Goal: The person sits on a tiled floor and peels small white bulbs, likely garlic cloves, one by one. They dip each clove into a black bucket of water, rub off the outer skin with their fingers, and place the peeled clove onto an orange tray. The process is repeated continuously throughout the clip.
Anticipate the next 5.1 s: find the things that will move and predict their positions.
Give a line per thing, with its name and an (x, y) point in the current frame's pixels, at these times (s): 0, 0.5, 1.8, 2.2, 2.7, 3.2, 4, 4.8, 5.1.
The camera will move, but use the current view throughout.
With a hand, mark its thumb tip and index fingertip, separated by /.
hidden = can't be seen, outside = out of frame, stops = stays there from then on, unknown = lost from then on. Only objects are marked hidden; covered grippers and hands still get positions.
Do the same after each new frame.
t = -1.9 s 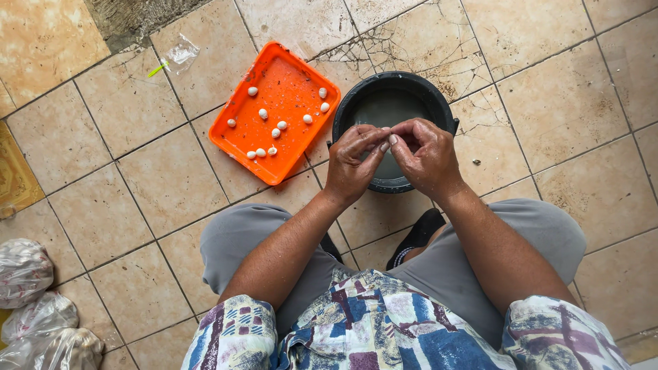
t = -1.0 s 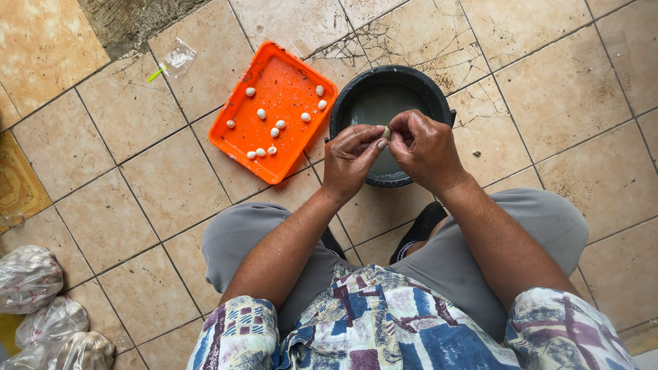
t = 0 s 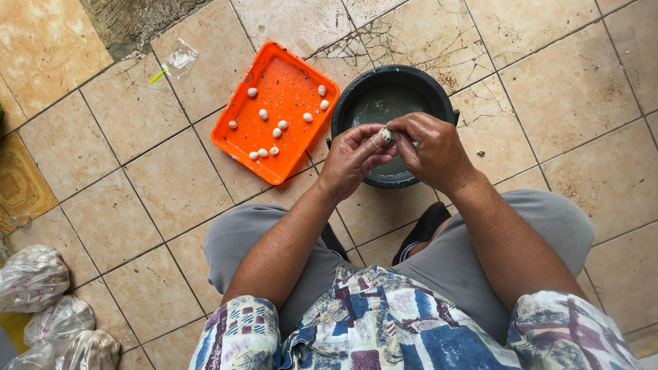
left hand: (379, 137)/(387, 129) (383, 142)/(393, 133) (384, 147)/(385, 136) (384, 144)/(385, 132) (379, 138)/(385, 124) (371, 132)/(380, 126) (387, 144)/(388, 128) (393, 152)/(391, 137) (389, 153)/(395, 132)
right hand: (395, 135)/(393, 127) (400, 134)/(399, 131) (395, 135)/(394, 132) (397, 136)/(399, 133) (398, 139)/(401, 133) (415, 125)/(408, 121) (395, 129)/(393, 129) (396, 136)/(393, 131) (400, 132)/(395, 129)

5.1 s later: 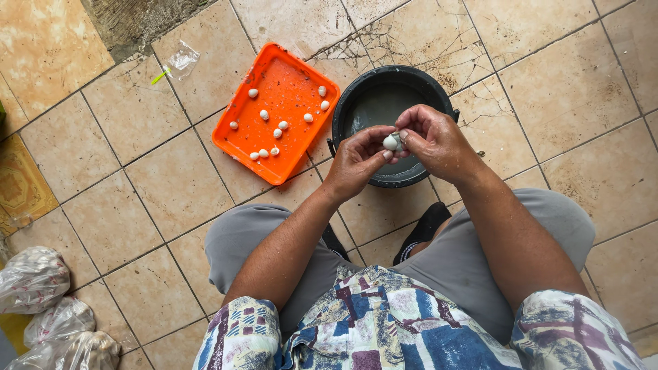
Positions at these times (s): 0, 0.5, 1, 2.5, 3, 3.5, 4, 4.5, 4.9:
small quail egg: (391, 143) (381, 136) (379, 135) (290, 121) (269, 134) (250, 145) stops
left hand: (390, 152)/(395, 131) (374, 135)/(383, 124) (379, 141)/(378, 131) (277, 95)/(289, 98) (266, 111)/(261, 119) (378, 134)/(377, 123) (371, 138)/(373, 127) (360, 132)/(363, 125) (362, 132)/(365, 125)
right hand: (400, 131)/(396, 128) (420, 112)/(411, 111) (390, 136)/(388, 129) (400, 136)/(396, 129) (385, 138)/(382, 136) (396, 132)/(388, 127) (374, 156)/(369, 147) (371, 171)/(374, 156) (368, 165)/(370, 159)

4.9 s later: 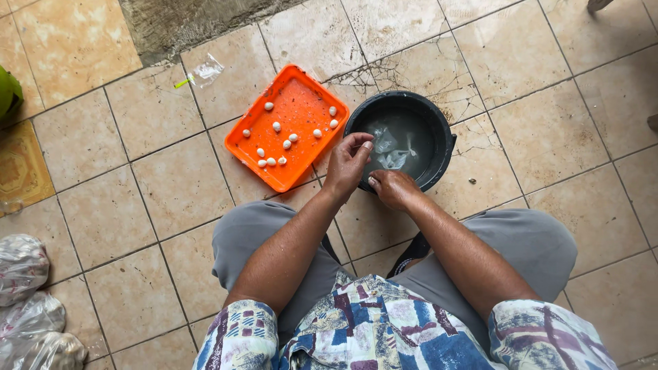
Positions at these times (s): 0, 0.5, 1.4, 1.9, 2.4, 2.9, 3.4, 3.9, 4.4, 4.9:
small quail egg: (371, 181) (384, 141) (388, 148) (392, 146) (389, 145) (390, 151) (389, 149) (394, 153) (388, 154) (388, 152)
left hand: (370, 145)/(372, 140) (372, 139)/(371, 125) (384, 154)/(387, 142) (391, 158)/(392, 140) (385, 155)/(388, 140) (393, 164)/(392, 144) (381, 155)/(388, 142) (384, 159)/(391, 149) (379, 154)/(389, 145) (389, 163)/(390, 143)
right hand: (371, 179)/(371, 175) (383, 146)/(377, 142) (396, 147)/(389, 141) (400, 153)/(397, 142) (397, 150)/(398, 140) (400, 152)/(401, 146) (424, 134)/(418, 132) (404, 150)/(402, 142) (415, 142)/(411, 138) (397, 152)/(395, 149)

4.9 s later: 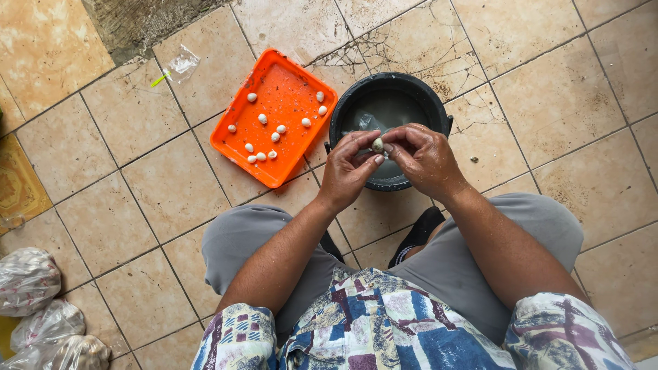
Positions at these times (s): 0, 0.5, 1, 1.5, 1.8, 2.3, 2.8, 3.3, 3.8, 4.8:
right hand: (386, 146)/(385, 141) (384, 152)/(382, 143) (394, 146)/(393, 139) (381, 151)/(384, 143) (389, 144)/(385, 139) (398, 135)/(395, 130) (401, 136)/(395, 131) (388, 144)/(388, 137) (393, 142)/(391, 135) (387, 142)/(386, 132)

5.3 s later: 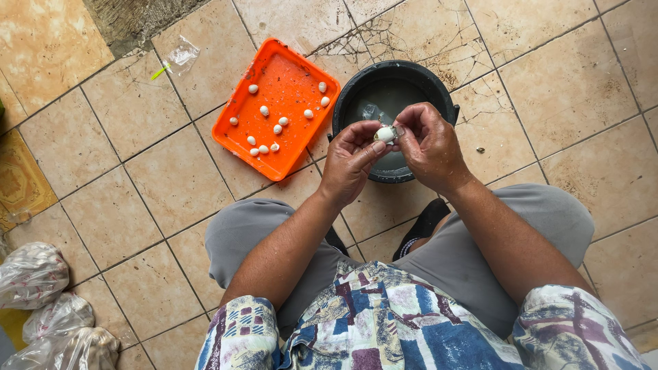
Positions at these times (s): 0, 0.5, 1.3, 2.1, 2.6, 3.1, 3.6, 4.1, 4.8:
small quail egg: (386, 135) (386, 136) (374, 130) (380, 137) (387, 140) (381, 136) (389, 138) (373, 135) (276, 128)
left hand: (379, 144)/(379, 128) (377, 144)/(384, 125) (366, 130)/(371, 120) (377, 140)/(382, 129) (380, 144)/(386, 130) (381, 144)/(382, 126) (385, 145)/(389, 129) (364, 132)/(373, 121) (260, 111)/(266, 116)
right hand: (398, 127)/(399, 121) (402, 126)/(402, 119) (416, 110)/(411, 104) (391, 133)/(387, 127) (402, 124)/(396, 122) (389, 141)/(389, 130) (397, 125)/(400, 118) (406, 114)/(403, 112) (390, 134)/(391, 135)

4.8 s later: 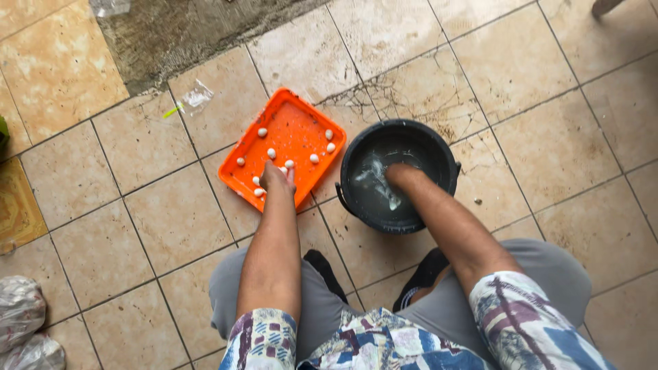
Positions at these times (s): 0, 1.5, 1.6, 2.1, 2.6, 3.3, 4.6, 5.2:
small quail egg: (283, 171) (281, 208) stops
left hand: (268, 154)/(273, 158) (377, 182)/(378, 172) (375, 180)/(376, 170) (378, 185)/(379, 175) (344, 175)/(341, 174) (358, 195)/(331, 186) (366, 171)/(365, 157) (366, 170)/(366, 160)
right hand: (392, 181)/(393, 182) (380, 200)/(378, 193) (375, 206)/(372, 202) (374, 199)/(378, 199) (376, 196)/(371, 192) (374, 197)/(376, 186) (362, 211)/(358, 205) (364, 204)/(365, 198)

